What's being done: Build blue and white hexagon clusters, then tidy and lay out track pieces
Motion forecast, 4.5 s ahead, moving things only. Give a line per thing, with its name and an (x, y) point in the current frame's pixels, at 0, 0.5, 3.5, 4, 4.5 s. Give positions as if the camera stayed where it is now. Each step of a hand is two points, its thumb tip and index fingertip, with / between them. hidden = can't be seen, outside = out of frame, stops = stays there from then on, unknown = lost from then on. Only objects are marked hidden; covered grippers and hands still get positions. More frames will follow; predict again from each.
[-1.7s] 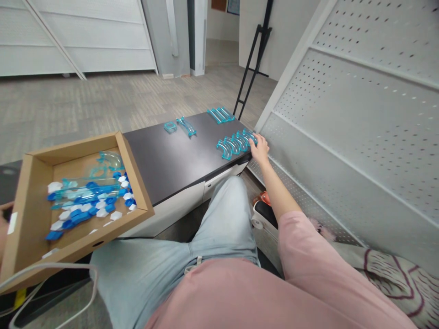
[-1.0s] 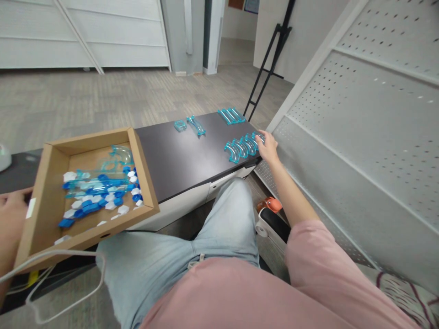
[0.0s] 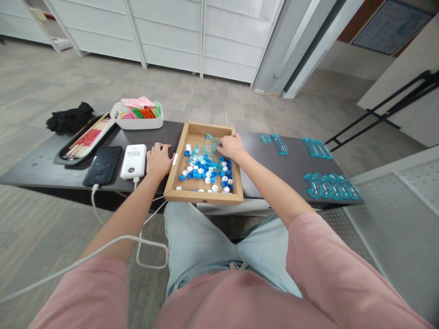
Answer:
curved clear teal track piece: (212, 143) (211, 145) (306, 184) stops
right hand: (219, 145)/(220, 149) (216, 152)/(216, 145) (300, 192)/(304, 182) (287, 187)/(276, 186) (212, 158)/(208, 150)

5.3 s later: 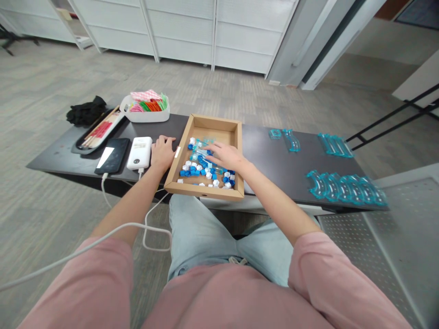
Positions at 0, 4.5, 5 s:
short straight clear teal track piece: (206, 148) (312, 144) (312, 145)
right hand: (206, 157)/(202, 150) (327, 147)/(328, 141) (326, 146)/(327, 140)

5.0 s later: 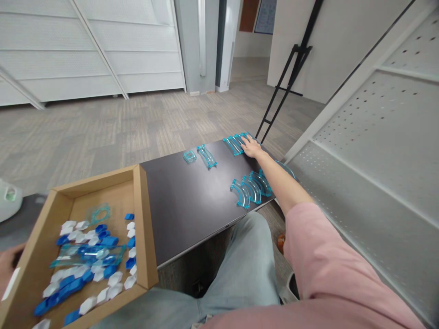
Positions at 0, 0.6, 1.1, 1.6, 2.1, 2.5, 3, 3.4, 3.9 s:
long straight clear teal track piece: (89, 255) (89, 255) (95, 250) (102, 215) (194, 182) (224, 143) (218, 151) (215, 152) (218, 150)
right hand: (241, 144)/(241, 137) (207, 156)/(205, 152) (102, 263)/(90, 250) (121, 224)/(104, 205) (205, 189)/(197, 176) (223, 152)/(224, 147) (219, 151)/(219, 150) (214, 153)/(212, 152) (216, 157)/(214, 150)

